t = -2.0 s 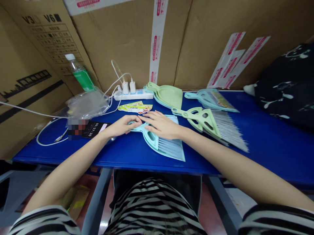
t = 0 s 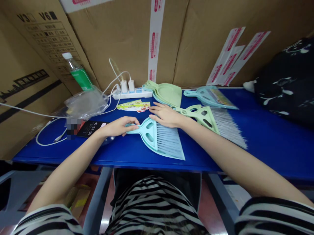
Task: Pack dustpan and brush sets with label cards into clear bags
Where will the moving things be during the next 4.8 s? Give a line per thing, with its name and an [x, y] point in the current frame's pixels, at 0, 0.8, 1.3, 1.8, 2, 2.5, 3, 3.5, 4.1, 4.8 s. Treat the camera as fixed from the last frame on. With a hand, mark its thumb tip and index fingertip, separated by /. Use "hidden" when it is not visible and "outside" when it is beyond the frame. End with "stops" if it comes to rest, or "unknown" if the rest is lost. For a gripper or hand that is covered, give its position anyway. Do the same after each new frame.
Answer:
yellow printed label card: [141, 108] [143, 107] [146, 111] [146, 112] [145, 111] [148, 112] [154, 115] [163, 128] [165, 137] [166, 137]
right hand: [147, 117]/[146, 112] [153, 109]/[148, 110] [151, 115]/[152, 116] [149, 116]/[148, 115] [147, 118]/[147, 114] [156, 110]/[153, 114] [162, 122]/[160, 121] [160, 141]/[158, 138] [161, 143]/[166, 129] [162, 138]/[171, 129]

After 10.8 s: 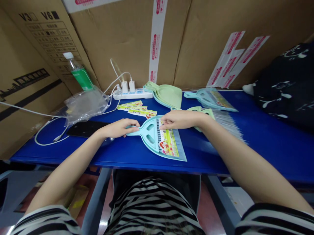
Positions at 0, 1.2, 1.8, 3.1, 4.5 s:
light blue dustpan and brush set: [158, 136] [158, 137] [158, 137] [160, 137] [164, 126]
yellow printed label card: [168, 138] [167, 139] [167, 139] [167, 139] [174, 128]
clear plastic bag: hidden hidden hidden [97, 117] [115, 129]
left hand: [142, 130]/[138, 134] [141, 129]/[137, 133] [132, 116]/[132, 122] [131, 119]/[135, 119] [133, 121]/[127, 124]
right hand: [159, 130]/[170, 127] [164, 113]/[163, 114] [162, 115]/[162, 120] [160, 116]/[153, 120] [172, 110]/[166, 114]

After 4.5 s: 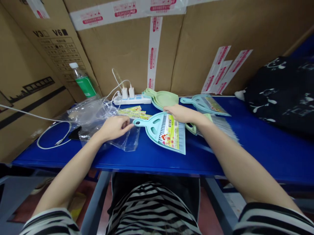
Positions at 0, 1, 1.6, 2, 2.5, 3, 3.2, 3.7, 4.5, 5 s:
light blue dustpan and brush set: [162, 130] [161, 130] [158, 132] [159, 131] [157, 132] [157, 132] [156, 132] [155, 134] [153, 135] [152, 136]
yellow printed label card: [171, 132] [169, 133] [164, 135] [166, 134] [163, 134] [163, 135] [162, 135] [161, 137] [159, 139] [157, 139]
clear plastic bag: [115, 133] [120, 133] [125, 135] [127, 132] [131, 132] [133, 132] [133, 132] stops
left hand: [133, 125]/[127, 128] [129, 123]/[127, 127] [131, 120]/[130, 124] [114, 118]/[117, 113] [119, 119]/[125, 111] [123, 121]/[128, 113] [125, 122]/[127, 113] [127, 122]/[128, 116] [125, 124]/[127, 116] [124, 122]/[127, 116]
right hand: [170, 114]/[164, 118] [169, 115]/[163, 118] [166, 116]/[159, 118] [167, 115]/[160, 117] [166, 116]/[158, 114] [166, 116]/[156, 112] [166, 115]/[156, 112] [161, 115]/[156, 119] [159, 116]/[155, 121] [156, 119]/[154, 121]

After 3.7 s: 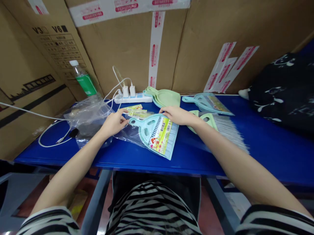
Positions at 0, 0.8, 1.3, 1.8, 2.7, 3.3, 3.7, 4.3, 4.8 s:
light blue dustpan and brush set: [156, 133] [154, 134] [153, 135] [151, 133] [149, 127] [148, 125] stops
yellow printed label card: [161, 136] [159, 138] [158, 139] [156, 137] [159, 130] [158, 127] [157, 127] [158, 124] [158, 124]
clear plastic bag: [134, 131] [135, 132] [136, 133] [136, 133] [140, 129] [140, 127] stops
left hand: [127, 121]/[129, 115] [125, 123]/[127, 115] [124, 121]/[127, 115] [122, 120]/[125, 113] [120, 122]/[125, 117] [119, 122]/[124, 118] [119, 122]/[123, 119] [118, 122]/[122, 121] [118, 122]/[121, 121]
right hand: [161, 114]/[157, 118] [159, 115]/[156, 119] [157, 117]/[155, 120] [159, 110]/[156, 119] [158, 114]/[156, 112] [158, 120]/[153, 109] [158, 121]/[154, 105] stops

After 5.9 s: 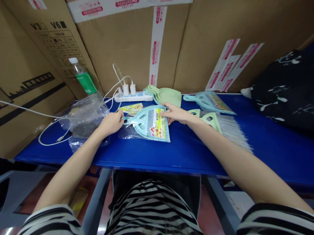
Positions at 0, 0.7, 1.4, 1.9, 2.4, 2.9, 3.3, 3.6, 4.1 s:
light blue dustpan and brush set: [148, 123] [149, 123] [148, 121] [146, 123] [144, 123] [139, 122] [140, 124] [141, 126] [141, 128]
yellow printed label card: [158, 123] [157, 124] [155, 122] [153, 124] [151, 125] [147, 124] [148, 126] [148, 128] [149, 130]
clear plastic bag: [143, 125] [144, 125] [145, 125] [146, 126] [146, 127] [146, 127] [147, 129] [148, 131] [148, 133]
left hand: [119, 120]/[122, 119] [119, 120]/[123, 119] [118, 120]/[121, 118] [116, 119]/[120, 117] [115, 118]/[118, 115] [112, 115]/[115, 112] [113, 116]/[115, 113] [113, 115]/[116, 113] [114, 114]/[115, 112]
right hand: [158, 115]/[156, 108] [157, 114]/[157, 108] [162, 114]/[155, 104] [165, 115]/[157, 105] [169, 118]/[161, 115] [171, 118]/[161, 116] [174, 121]/[165, 120] [175, 123]/[167, 124] [171, 125]/[169, 126]

